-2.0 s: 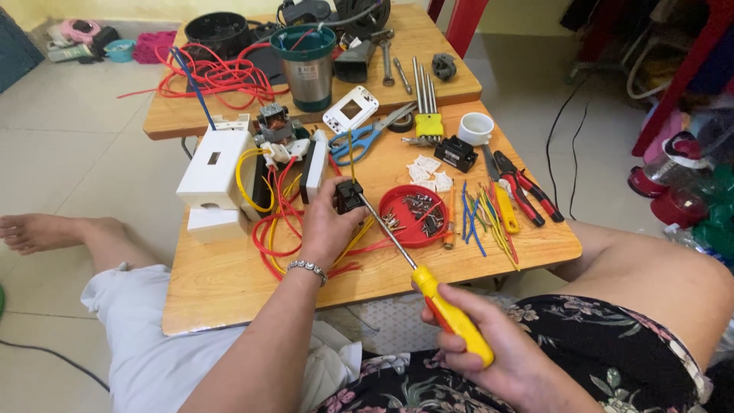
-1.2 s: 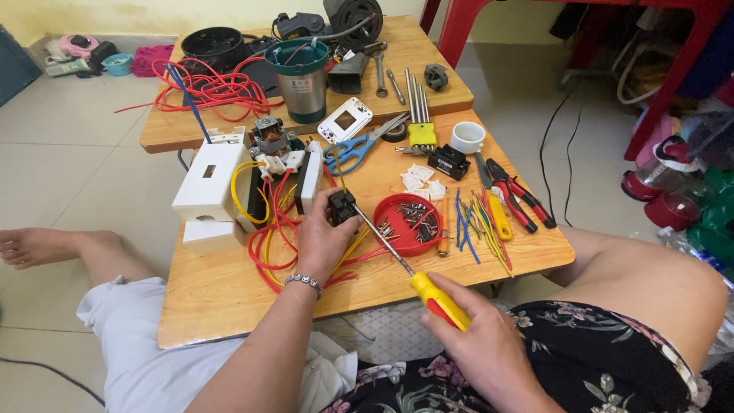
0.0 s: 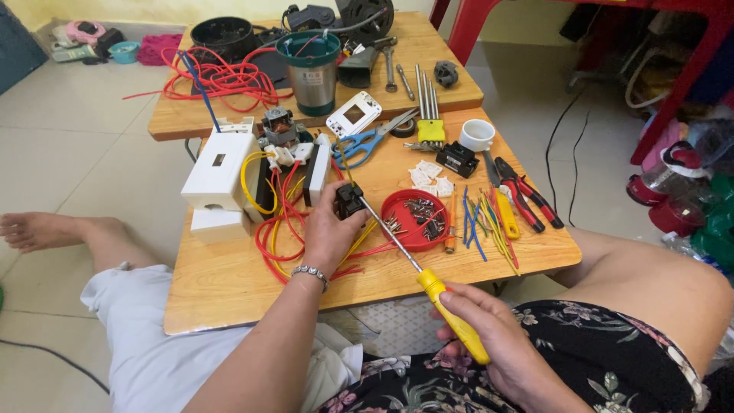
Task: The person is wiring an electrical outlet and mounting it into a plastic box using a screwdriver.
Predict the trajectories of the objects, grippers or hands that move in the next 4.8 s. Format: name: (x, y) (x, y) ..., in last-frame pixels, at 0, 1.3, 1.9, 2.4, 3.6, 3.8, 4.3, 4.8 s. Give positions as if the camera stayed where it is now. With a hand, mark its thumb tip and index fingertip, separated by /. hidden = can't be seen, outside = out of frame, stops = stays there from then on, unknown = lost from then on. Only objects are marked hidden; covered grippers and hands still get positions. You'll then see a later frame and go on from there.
left hand: (367, 215)/(348, 185) (367, 216)/(349, 186) (352, 181)/(354, 173) (417, 178)/(421, 177) (353, 219)/(347, 179) (364, 220)/(350, 193) stops
right hand: (448, 295)/(432, 292) (442, 303)/(436, 289) (435, 309)/(435, 286) (439, 305)/(436, 282) (434, 311)/(434, 285) (436, 308)/(437, 281) (462, 278)/(436, 298) (452, 282)/(434, 305)

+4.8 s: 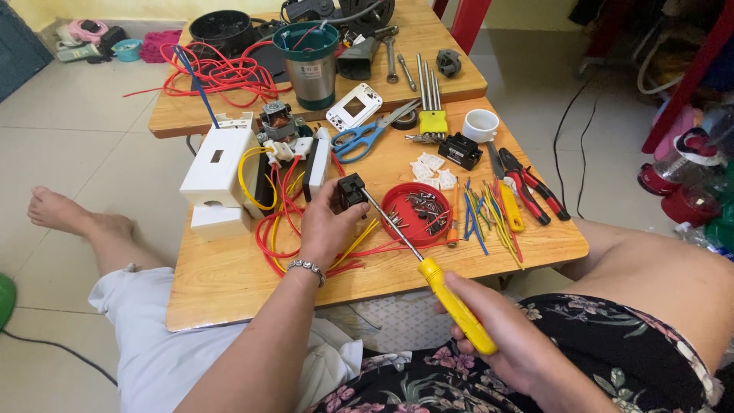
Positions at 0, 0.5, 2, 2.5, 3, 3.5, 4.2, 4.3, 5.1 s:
right hand: (454, 274)/(436, 297) (424, 297)/(440, 283) (433, 299)/(436, 298) (439, 287)/(438, 308) (433, 292)/(431, 265) (449, 276)/(427, 280) (451, 266)/(431, 285) (451, 263)/(429, 282) (423, 297)/(418, 282)

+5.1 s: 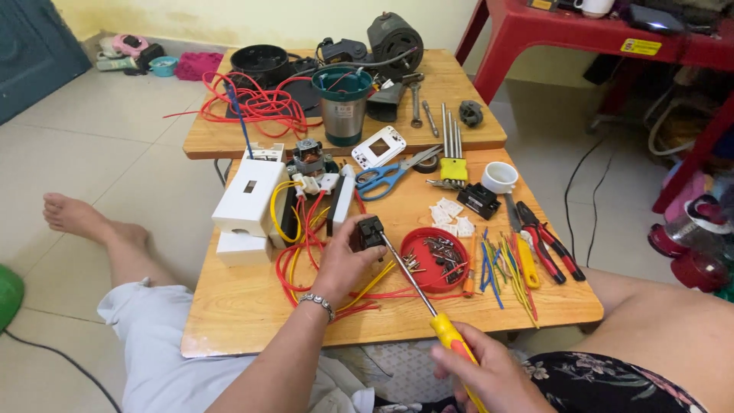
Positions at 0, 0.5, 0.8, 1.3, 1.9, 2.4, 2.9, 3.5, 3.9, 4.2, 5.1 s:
yellow and red screwdriver: (442, 325) (435, 331) (432, 328) (433, 329) (437, 328) (436, 331) (447, 330) (479, 304) (481, 303) stops
black plug adapter: (369, 233) (371, 234) (369, 230) (370, 230) (371, 232) (371, 234) (360, 234) (348, 224) (398, 237) (404, 214) (418, 181)
left hand: (382, 254)/(373, 220) (382, 255)/(373, 221) (379, 251)/(371, 217) (380, 251)/(371, 216) (383, 252)/(371, 221) (382, 256)/(373, 224) (374, 249)/(360, 222) (366, 228)/(339, 220) (401, 236)/(388, 231) (401, 220)/(398, 205) (424, 203)/(413, 185)
right hand: (440, 353)/(434, 335) (432, 365)/(434, 340) (429, 365)/(425, 339) (430, 364)/(426, 337) (435, 348)/(427, 337) (430, 351)/(422, 342) (438, 353)/(430, 337) (470, 316)/(455, 306) (472, 314)/(458, 305) stops

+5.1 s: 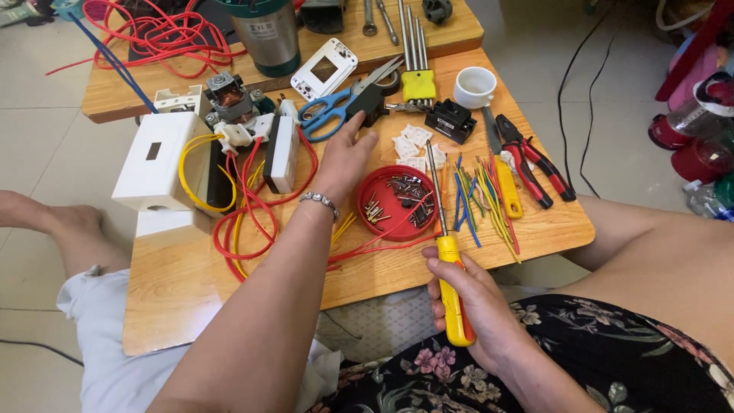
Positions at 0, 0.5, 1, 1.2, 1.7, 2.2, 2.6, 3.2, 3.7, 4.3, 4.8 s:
yellow and red screwdriver: (447, 245) (439, 244) (440, 247) (441, 249) (451, 247) (438, 250) (401, 228) (412, 236) (406, 232) (411, 266) (412, 267)
white and black power outlet block: (282, 148) (282, 148) (279, 142) (274, 138) (326, 158) (337, 177) (342, 181) (332, 173) (318, 168) (323, 172) (317, 170)
left hand: (372, 136)/(361, 115) (348, 157)/(345, 127) (289, 169)/(259, 151) (266, 153)/(257, 146) (322, 190)/(306, 167) (322, 195)/(315, 178) (334, 192)/(320, 180) (320, 187)/(310, 171) (315, 186)/(299, 167) (305, 190)/(301, 167) (320, 190)/(298, 163)
right hand: (434, 262)/(422, 251) (428, 262)/(416, 251) (425, 270)/(416, 254) (427, 269)/(417, 254) (432, 266)/(430, 252) (420, 279)/(421, 256) (385, 258)/(389, 243) (395, 265)/(421, 227) (391, 262)/(412, 227) (410, 299)/(411, 266) (413, 297)/(416, 264)

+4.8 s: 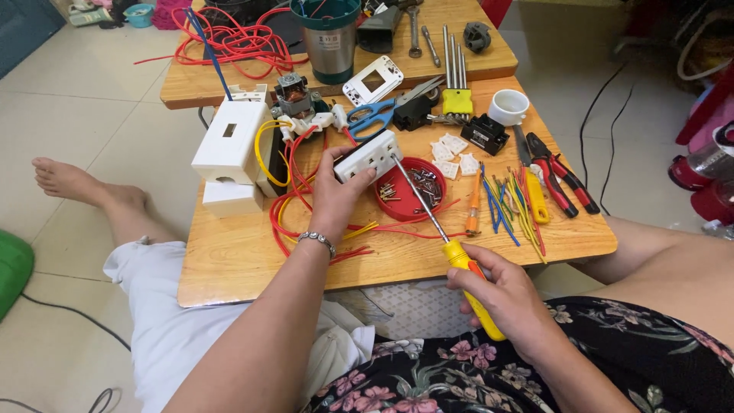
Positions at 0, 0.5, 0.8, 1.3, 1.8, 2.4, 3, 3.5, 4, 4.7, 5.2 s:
yellow and red screwdriver: (453, 250) (449, 252) (450, 252) (457, 249) (459, 251) (461, 244) (460, 246) (462, 242) (467, 245) (461, 246) (459, 247)
left hand: (371, 175)/(352, 150) (373, 178)/(357, 152) (374, 180)/(358, 152) (375, 182)/(359, 152) (374, 183)/(360, 155) (376, 181)/(360, 153) (374, 182)/(358, 156) (374, 182)/(359, 156) (377, 184)/(360, 155) stops
right hand: (454, 275)/(455, 250) (455, 272)/(442, 257) (473, 260)/(436, 256) (480, 255)/(441, 256) (462, 270)/(457, 249) (474, 268)/(463, 229) (464, 278)/(468, 248) (503, 257)/(467, 271) (480, 282)/(478, 232) (472, 282)/(470, 241) (477, 264)/(457, 256)

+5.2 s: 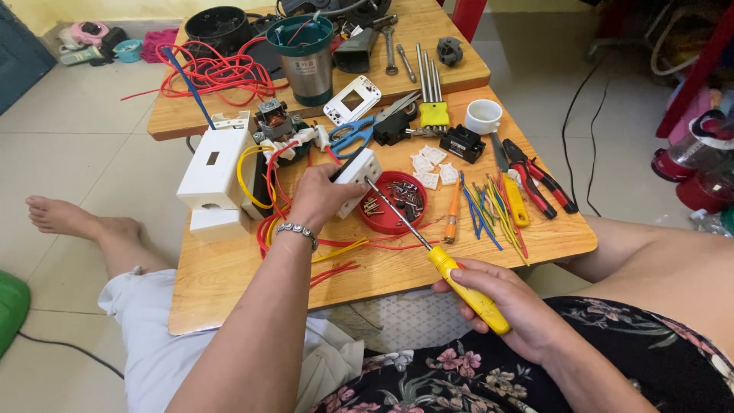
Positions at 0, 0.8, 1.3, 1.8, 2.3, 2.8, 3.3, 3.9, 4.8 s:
yellow and red screwdriver: (438, 256) (434, 258) (431, 259) (434, 256) (437, 253) (448, 248) (450, 256) (452, 267) (453, 257)
left hand: (362, 194)/(344, 175) (343, 197)/(340, 173) (337, 203)/(342, 179) (356, 193)/(344, 175) (351, 187)/(345, 167) (354, 190)/(346, 165) (364, 192)/(352, 168) (368, 194)/(353, 172) (363, 188)/(350, 167)
right hand: (456, 271)/(438, 265) (447, 275)/(435, 264) (447, 277)/(435, 265) (449, 273)/(437, 261) (459, 265)/(439, 277) (485, 251)/(438, 262) (480, 264)/(441, 272) (469, 276)/(455, 292) (472, 281)/(457, 271)

